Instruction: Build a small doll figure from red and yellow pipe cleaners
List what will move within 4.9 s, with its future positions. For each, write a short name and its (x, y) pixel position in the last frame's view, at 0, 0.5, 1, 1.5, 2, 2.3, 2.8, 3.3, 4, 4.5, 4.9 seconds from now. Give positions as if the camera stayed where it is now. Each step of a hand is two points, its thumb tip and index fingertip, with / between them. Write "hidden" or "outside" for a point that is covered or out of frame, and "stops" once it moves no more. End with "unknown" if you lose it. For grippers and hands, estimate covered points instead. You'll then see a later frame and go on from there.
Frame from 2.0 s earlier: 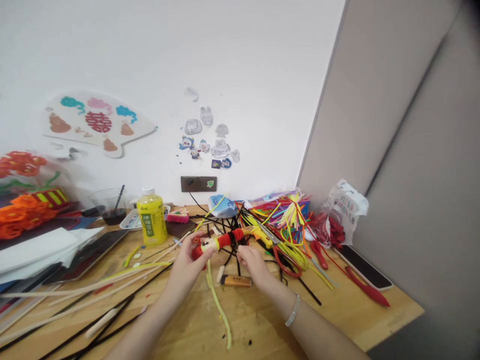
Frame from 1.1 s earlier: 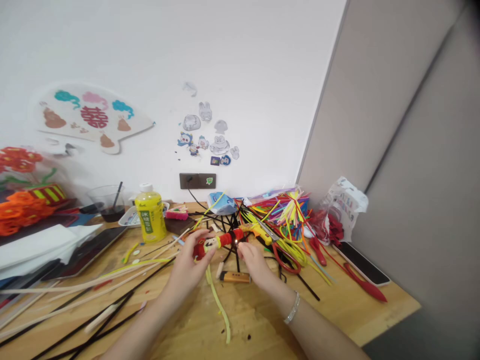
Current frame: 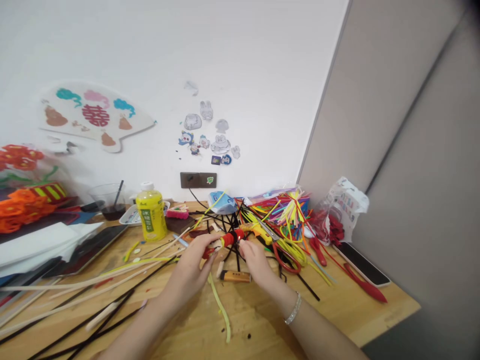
red and yellow pipe cleaner doll: (223, 241) (220, 241) (214, 242) (213, 242) stops
cream-colored lighter: (243, 243) (254, 237) (246, 240) (244, 240) (246, 244) (246, 247) (245, 248) (244, 248) (247, 244) (247, 246) (246, 249)
left hand: (216, 252)/(221, 237) (209, 237)/(203, 227) (201, 238)/(203, 233) (199, 237)/(201, 232) (200, 237)/(201, 232) (201, 237)/(201, 231) (198, 236)/(199, 231) (199, 237)/(199, 232) (202, 238)/(201, 232) (201, 238)/(201, 232) (198, 237)/(199, 232)
right hand: (242, 240)/(243, 255) (242, 240)/(241, 231) (245, 241)/(244, 254) (244, 241)/(244, 254) (243, 244)/(244, 252) (240, 247)/(243, 253) (239, 249)/(242, 254) (238, 250)/(242, 254) (245, 245)/(246, 254) (243, 247)/(245, 254) (241, 249)/(243, 255)

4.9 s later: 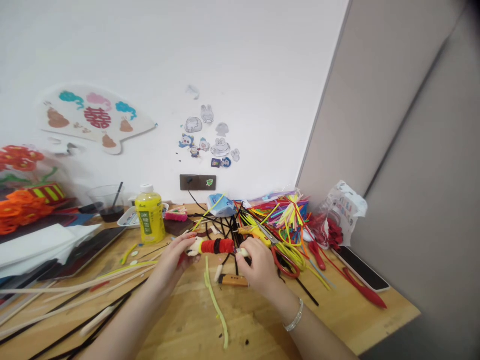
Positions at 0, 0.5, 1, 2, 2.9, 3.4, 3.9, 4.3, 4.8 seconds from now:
red and yellow pipe cleaner doll: (209, 246) (207, 249) (191, 249) (188, 250) (188, 255) (186, 255) (181, 255) (187, 254) (223, 271)
cream-colored lighter: (245, 252) (243, 243) (242, 243) (242, 242) (244, 242) (243, 242) (242, 242) (234, 261) (239, 279)
left hand: (197, 240)/(197, 235) (197, 238)/(197, 228) (198, 248)/(196, 230) (198, 241)/(188, 229) (196, 260)/(194, 254) (195, 259)/(193, 253) (195, 263)/(193, 258) (187, 249)/(191, 249) (216, 273)/(222, 301)
right hand: (240, 253)/(242, 259) (243, 243)/(242, 251) (242, 241)/(241, 251) (240, 242)/(243, 253) (241, 242)/(243, 254) (241, 242)/(243, 253) (241, 242)/(244, 253) (218, 273)/(221, 256) (222, 276)/(221, 266)

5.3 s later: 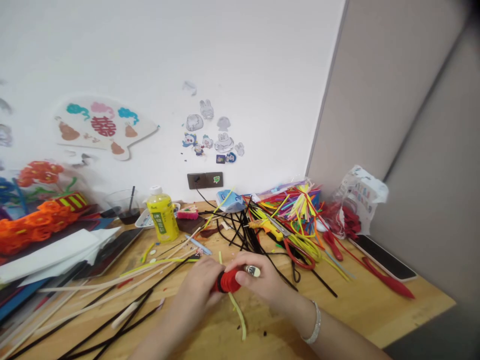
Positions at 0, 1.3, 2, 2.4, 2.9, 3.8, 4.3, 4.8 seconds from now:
red and yellow pipe cleaner doll: (226, 282) (213, 261) stops
cream-colored lighter: (253, 271) (245, 253) (244, 259) (244, 257) (241, 262) stops
left hand: (230, 284)/(228, 283) (207, 264)/(210, 262) (207, 263)/(211, 260) (208, 262)/(211, 260) (207, 261)/(209, 261) stops
right hand: (235, 277)/(226, 275) (240, 252)/(242, 262) (240, 259)/(245, 266) (240, 258)/(245, 265) (237, 265)/(241, 268) (235, 270)/(239, 270) (236, 265)/(242, 267) (236, 266)/(242, 268)

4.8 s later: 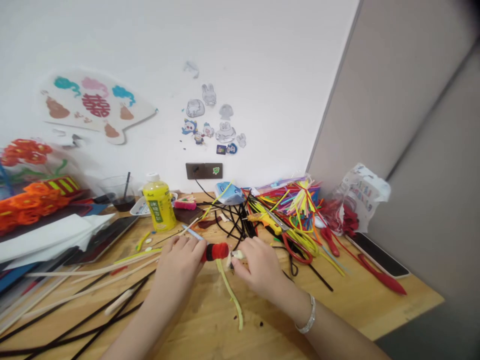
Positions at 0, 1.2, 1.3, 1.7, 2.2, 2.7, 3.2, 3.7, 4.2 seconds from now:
red and yellow pipe cleaner doll: (211, 252) (223, 248) (219, 246) (196, 242) (199, 243) stops
cream-colored lighter: (239, 256) (239, 241) (237, 240) (246, 239) (249, 237) (249, 238) (248, 240) (246, 242) (245, 243)
left hand: (202, 252)/(204, 252) (222, 257)/(225, 246) (219, 257)/(222, 248) (202, 249)/(205, 242) unknown
right hand: (235, 258)/(240, 260) (221, 253)/(229, 236) (221, 253)/(227, 241) (233, 247)/(236, 242) (238, 245)/(240, 241) (238, 246)/(240, 241) (237, 249)/(239, 244) (236, 252)/(236, 247) (235, 253)/(235, 249)

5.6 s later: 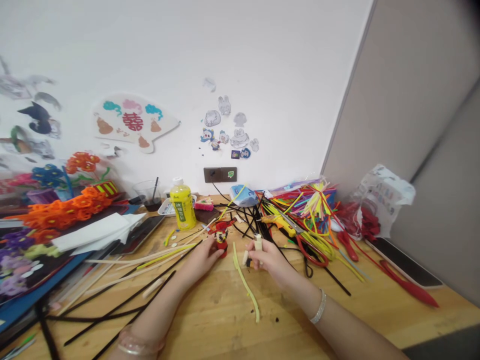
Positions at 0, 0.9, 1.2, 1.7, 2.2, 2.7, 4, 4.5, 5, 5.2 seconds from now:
red and yellow pipe cleaner doll: (221, 239) (222, 235) (226, 230) (223, 240) (225, 237) (221, 239) (221, 236) stops
left hand: (224, 250)/(225, 244) (226, 250)/(225, 241) (226, 248)/(227, 240) (233, 255)/(234, 250) (233, 245)/(229, 250) (229, 243)/(224, 247) (227, 246)/(226, 240) (227, 244)/(223, 236) (229, 248)/(226, 239) (228, 248)/(224, 237)

